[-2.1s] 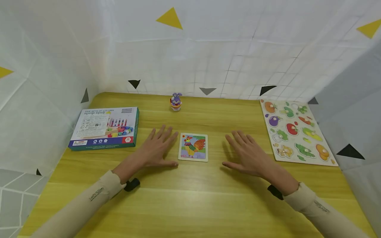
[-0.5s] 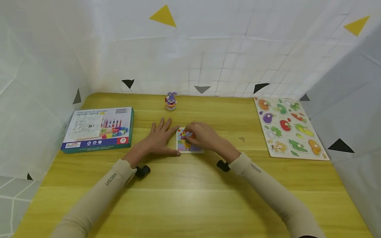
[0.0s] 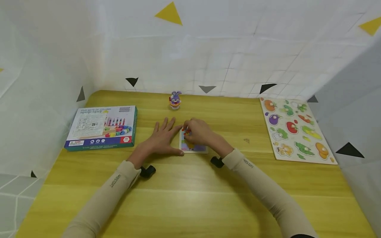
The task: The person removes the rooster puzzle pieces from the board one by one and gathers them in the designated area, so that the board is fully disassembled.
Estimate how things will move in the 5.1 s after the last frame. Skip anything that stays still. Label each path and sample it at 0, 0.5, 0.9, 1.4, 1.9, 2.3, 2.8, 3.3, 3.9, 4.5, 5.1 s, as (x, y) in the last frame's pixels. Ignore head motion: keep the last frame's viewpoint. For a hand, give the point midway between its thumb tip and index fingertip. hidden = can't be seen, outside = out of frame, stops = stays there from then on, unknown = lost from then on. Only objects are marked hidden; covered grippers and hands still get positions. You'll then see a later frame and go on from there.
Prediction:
rooster head puzzle piece: (186, 133) (186, 133) (186, 133) (186, 133) (186, 133) (186, 133) (186, 132) (186, 132) (185, 133) (188, 132) (198, 131)
right hand: (188, 134) (188, 133) (188, 133) (187, 132) (187, 132) (188, 133) (188, 133) (187, 133) (189, 133) (191, 132) (199, 133)

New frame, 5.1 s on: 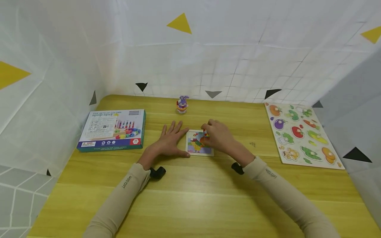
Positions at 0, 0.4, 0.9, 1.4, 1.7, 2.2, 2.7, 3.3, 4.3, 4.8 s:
rooster head puzzle piece: (205, 133) (211, 133) (218, 133) (221, 135) stops
right hand: (206, 135) (214, 134) (220, 137) (224, 138) (223, 138) (223, 138) (218, 137) (206, 138) (195, 141) (193, 144)

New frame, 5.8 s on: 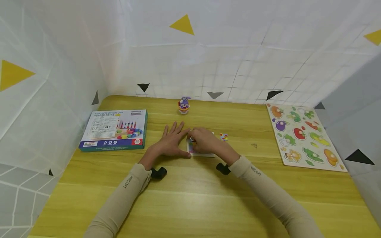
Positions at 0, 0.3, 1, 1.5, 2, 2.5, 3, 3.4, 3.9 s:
blue and yellow puzzle piece: (192, 141) (192, 141) (193, 140) (194, 139) (200, 142) (210, 143) (217, 143) (221, 144) (223, 144)
right hand: (195, 143) (195, 143) (194, 142) (193, 141) (200, 145) (208, 147) (218, 146) (222, 147) (225, 147)

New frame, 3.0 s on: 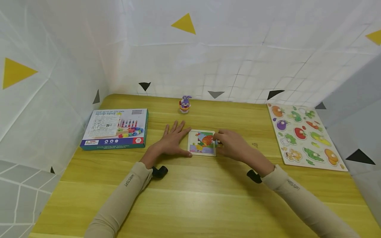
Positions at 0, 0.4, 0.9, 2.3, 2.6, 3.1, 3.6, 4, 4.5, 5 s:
blue and yellow puzzle piece: (218, 142) (222, 143) (224, 143) hidden hidden hidden hidden (227, 145) stops
right hand: (219, 145) (223, 146) (225, 147) (217, 145) (211, 145) (204, 146) (199, 145) (196, 147) stops

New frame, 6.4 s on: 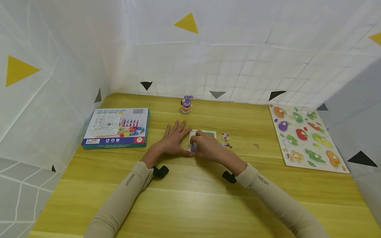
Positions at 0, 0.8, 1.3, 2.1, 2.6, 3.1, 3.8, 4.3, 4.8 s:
purple corner puzzle piece: (194, 147) (196, 147) (209, 146) (221, 151) (225, 154) (226, 156) stops
right hand: (196, 149) (197, 149) (210, 148) (223, 153) (227, 155) (228, 158) (227, 155) (221, 149) (213, 144)

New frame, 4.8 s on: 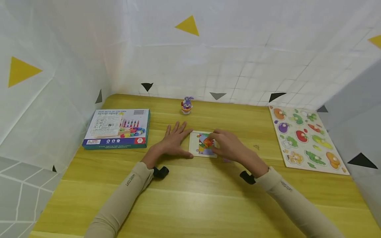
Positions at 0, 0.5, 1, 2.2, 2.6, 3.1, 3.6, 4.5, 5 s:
blue and green puzzle piece: (203, 136) (203, 136) (203, 136) (201, 138) (202, 138) (202, 138) (201, 138) (207, 136) (218, 135)
right hand: (213, 145) (206, 141) (204, 138) (202, 138) (202, 138) (202, 139) (203, 137) (207, 138) (218, 135)

